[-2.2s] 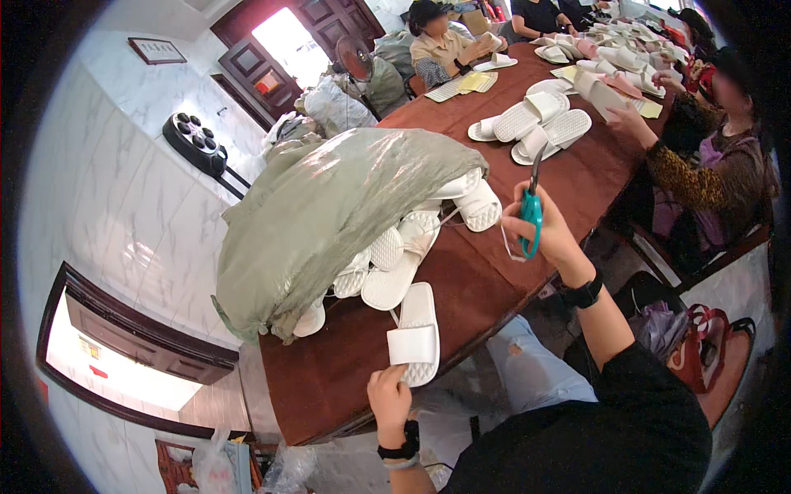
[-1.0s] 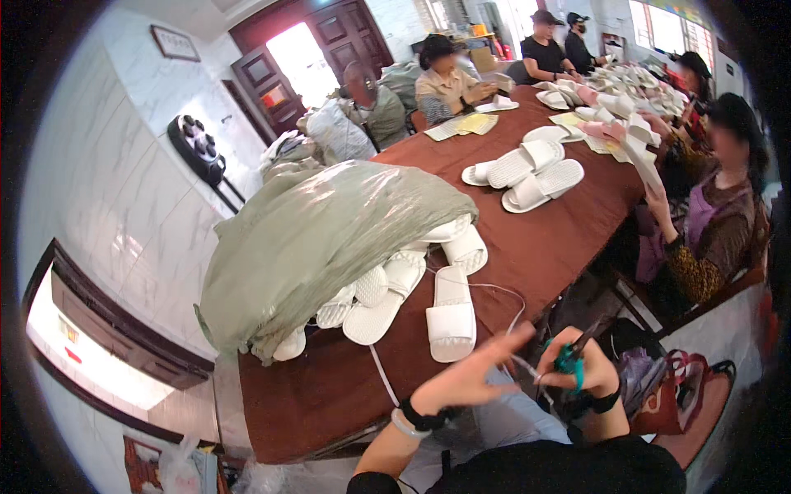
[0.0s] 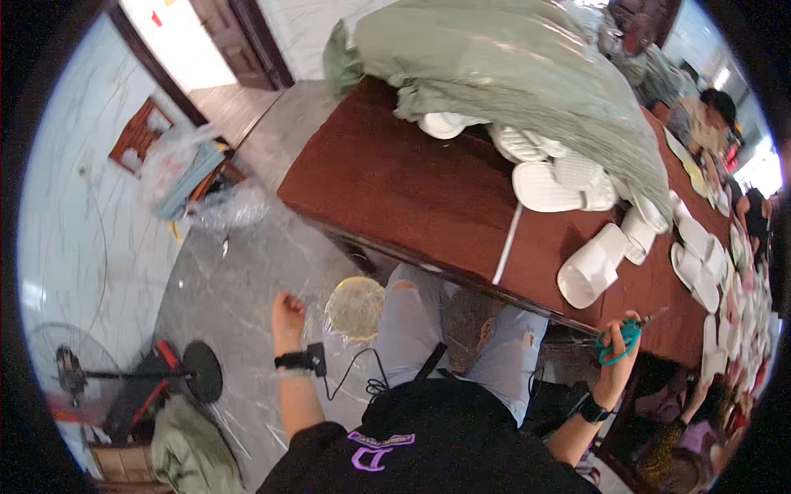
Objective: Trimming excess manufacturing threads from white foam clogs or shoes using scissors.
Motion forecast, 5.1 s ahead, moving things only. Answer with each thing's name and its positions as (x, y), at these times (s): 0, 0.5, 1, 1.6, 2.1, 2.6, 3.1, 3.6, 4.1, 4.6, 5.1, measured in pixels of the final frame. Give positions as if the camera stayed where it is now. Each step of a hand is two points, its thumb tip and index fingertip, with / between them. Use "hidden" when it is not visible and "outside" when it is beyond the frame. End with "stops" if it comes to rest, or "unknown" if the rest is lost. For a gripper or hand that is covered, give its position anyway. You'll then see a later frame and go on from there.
teal-handled scissors: (624, 336) (618, 332) (609, 334) (609, 369) (565, 326) (509, 324) (510, 306) (509, 292) (534, 249) (553, 290) (535, 312)
white foam slipper: (551, 188) (551, 188) (551, 188) (557, 230) (426, 263) (428, 320) (412, 328) (380, 344) (242, 216) (380, 250) (415, 259)
white foam slipper: (598, 193) (598, 193) (598, 193) (610, 221) (577, 227) (634, 251) (634, 251) (634, 251) (556, 233) (572, 258) (601, 295)
thin white plastic string: hidden hidden hidden (538, 193) (472, 232) (462, 248) (449, 259) (412, 262) (391, 227) (368, 192) (346, 157)
left hand: (285, 290)/(286, 300) (316, 292)/(299, 291) (460, 195)/(454, 172) (529, 228)/(525, 223) (357, 243)/(360, 231) (363, 275)/(362, 260) (343, 292)/(345, 277) (310, 299)/(309, 285) (192, 275)/(200, 242) (287, 221)/(305, 214) (361, 224)/(355, 216)
right hand: (614, 325)/(627, 312) (604, 321)/(616, 305) (592, 327)/(606, 314) (598, 359)/(610, 350) (546, 328)/(555, 310) (509, 334)/(479, 314) (516, 305)/(477, 298) (506, 288)/(481, 288) (519, 254)/(541, 239) (530, 294)/(546, 280) (514, 313)/(530, 291)

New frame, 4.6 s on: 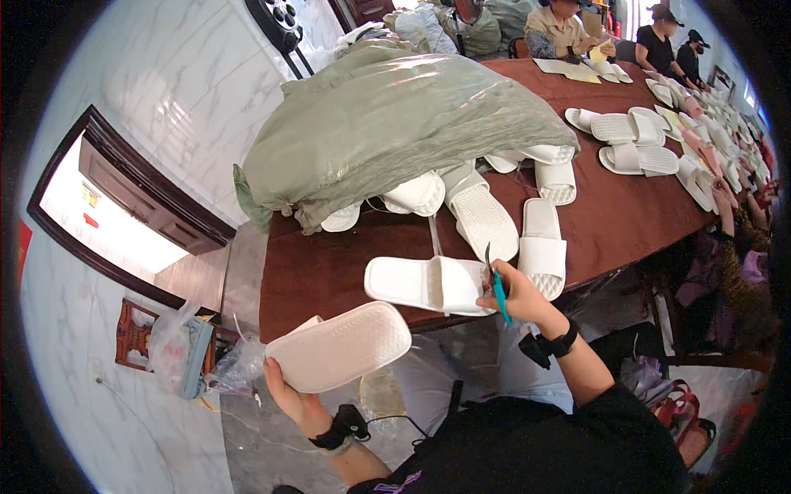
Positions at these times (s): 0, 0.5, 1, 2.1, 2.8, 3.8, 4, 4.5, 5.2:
teal-handled scissors: (498, 288) (488, 318) (475, 315) (486, 312) (554, 327) (591, 319) (591, 327) (605, 332) (588, 330)
white foam slipper: (339, 347) (370, 337) (402, 335) hidden hidden hidden hidden hidden hidden
white foam slipper: (430, 284) (445, 307) (489, 306) (506, 338) (539, 335) (545, 334) (547, 339) (567, 338) (594, 347)
thin white plastic string: (309, 309) (281, 293) (334, 297) (407, 357) (346, 386) hidden hidden hidden hidden
left hand: (266, 360)/(277, 349) (319, 335)/(314, 330) (359, 339)/(358, 330) (412, 307)/(425, 306) (349, 349)/(366, 356) (358, 390)/(370, 388) (366, 377)/(382, 375) (475, 342)/(471, 328) (448, 372)/(453, 363)
right hand: (480, 305)/(488, 284) (472, 330)/(473, 305) (471, 324)/(475, 302) (472, 332)/(483, 299) (531, 337)/(537, 310) (574, 316)/(574, 297) (578, 323)/(574, 305) (589, 326)/(588, 306) (564, 330)/(568, 310)

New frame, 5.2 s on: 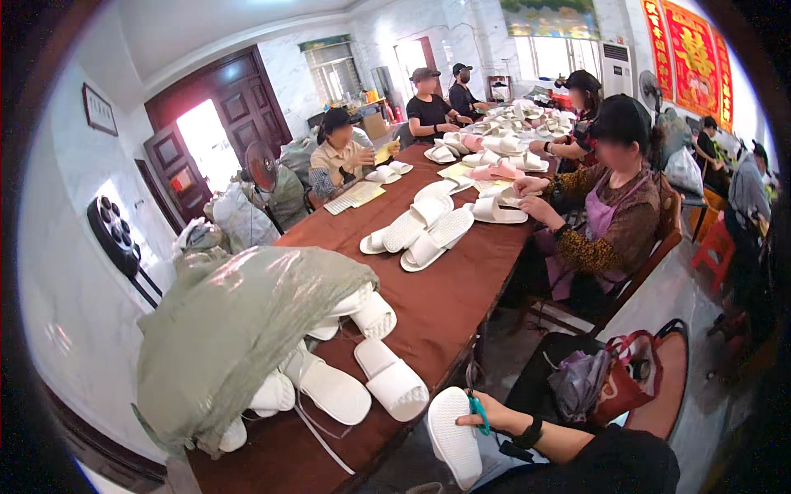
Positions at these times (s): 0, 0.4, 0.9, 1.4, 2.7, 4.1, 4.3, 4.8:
teal-handled scissors: (476, 405) (424, 408) (445, 391) (437, 404) (429, 429) (433, 407) (429, 337) (405, 373)
white foam slipper: hidden hidden (323, 482) (329, 472) (363, 461) (343, 452) (329, 334) (413, 223)
white foam slipper: (454, 436) (404, 441) (410, 414) (397, 432) (386, 423) (372, 436) (358, 333) (413, 214)
left hand: outside outside outside (363, 491)/(350, 485) (379, 489)/(346, 463) outside outside (342, 473)/(333, 461)
right hand: (452, 423)/(449, 405) (408, 424)/(394, 404) (423, 389)/(414, 385) (414, 402)/(414, 395) (412, 417)/(398, 416) (410, 417)/(399, 414) (415, 328)/(408, 329) (404, 391)/(394, 363)

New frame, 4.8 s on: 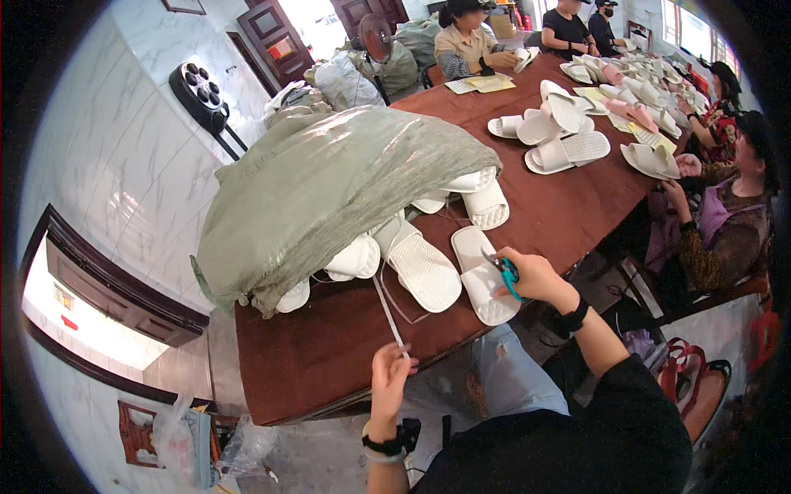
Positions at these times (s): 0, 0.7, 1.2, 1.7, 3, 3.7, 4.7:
teal-handled scissors: (507, 273) (544, 259) (493, 318) (489, 337) (505, 327) (498, 308) (510, 306)
white foam slipper: (482, 274) (518, 240) (524, 234) stops
nested pair of white slippers: (420, 266) (425, 269) (422, 351) (446, 366) (440, 357) (440, 382) (352, 392)
thin white plastic string: (393, 300) (403, 266) (411, 239) (446, 276) (466, 294) (482, 340) (431, 329)
left hand: (403, 360)/(398, 345) (425, 279)/(397, 268) (409, 400)/(403, 360) (445, 395)/(416, 358) (438, 394)/(385, 365) (435, 411)/(403, 377) (355, 426)/(348, 408)
right hand: (499, 292)/(500, 258) (525, 263)/(539, 241) (479, 320)/(466, 306) (470, 358)/(458, 325) (484, 345)/(484, 325) (481, 325)/(484, 308) (486, 310)/(498, 293)

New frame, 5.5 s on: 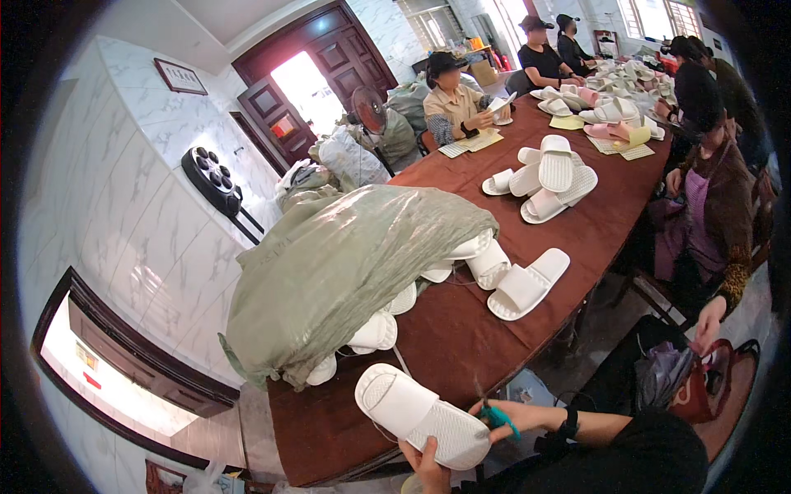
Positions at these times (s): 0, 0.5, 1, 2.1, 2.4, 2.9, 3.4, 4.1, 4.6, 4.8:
teal-handled scissors: (494, 415) (523, 354) (544, 227) (541, 312) (542, 311) (540, 315) (538, 315) (535, 321) (514, 360) (493, 388)
nested pair of white slippers: (420, 417) (468, 322) (560, 160) hidden hidden hidden hidden hidden hidden hidden
nested pair of white slippers: (373, 332) (373, 332) (373, 332) (373, 332) (373, 332) (373, 332) (373, 332) (391, 360) (405, 423) (406, 424)
thin white plastic string: (377, 426) (413, 415) (401, 434) outside hidden hidden hidden hidden hidden hidden
left hand: (435, 439)/(408, 422) (434, 440)/(406, 423) (410, 455)/(398, 440) outside outside outside (354, 395)/(349, 385) (383, 364)/(385, 355) (410, 449)/(407, 435) (408, 448)/(411, 439)
right hand: (484, 436)/(469, 415) (500, 369)/(494, 341) (529, 215)/(530, 209) (526, 307)/(524, 299) (527, 306)/(524, 298) (525, 310)/(522, 302) (524, 314)/(522, 305) (521, 320)/(518, 313) (504, 354)/(493, 353) (477, 389)/(472, 383)

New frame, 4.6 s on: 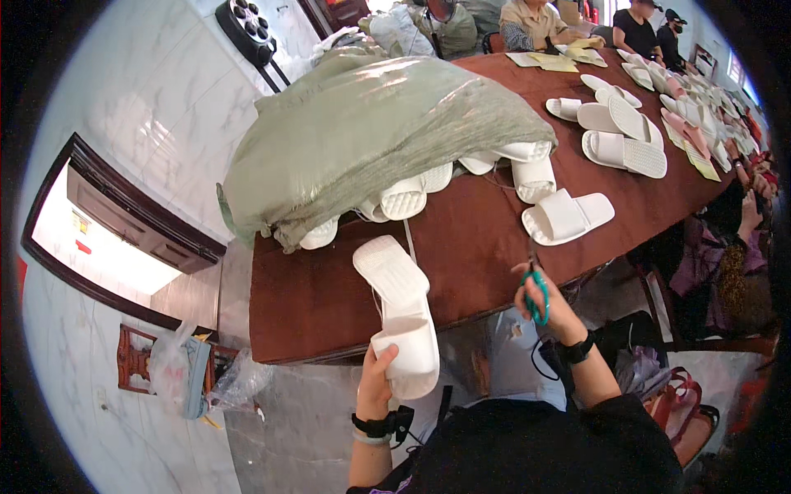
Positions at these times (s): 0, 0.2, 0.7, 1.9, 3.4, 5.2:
teal-handled scissors: (535, 289) (504, 310) (422, 282) (501, 285) (467, 350) (484, 302)
nested pair of white slippers: (398, 316) (398, 318) (397, 303) (452, 328) (456, 292) (448, 292)
thin white plastic string: (374, 300) (380, 286) (393, 254) hidden (417, 335) (263, 427)
left hand: (394, 348)/(395, 330) (391, 347)/(396, 336) (391, 331)/(393, 322) (453, 375)/(420, 336) (413, 348)/(397, 333) (260, 446)/(260, 442)
right hand: (530, 277)/(516, 271) (491, 304)/(484, 295) (411, 295)/(422, 268) (475, 293)/(477, 260) (456, 361)/(451, 350) (479, 306)/(473, 282)

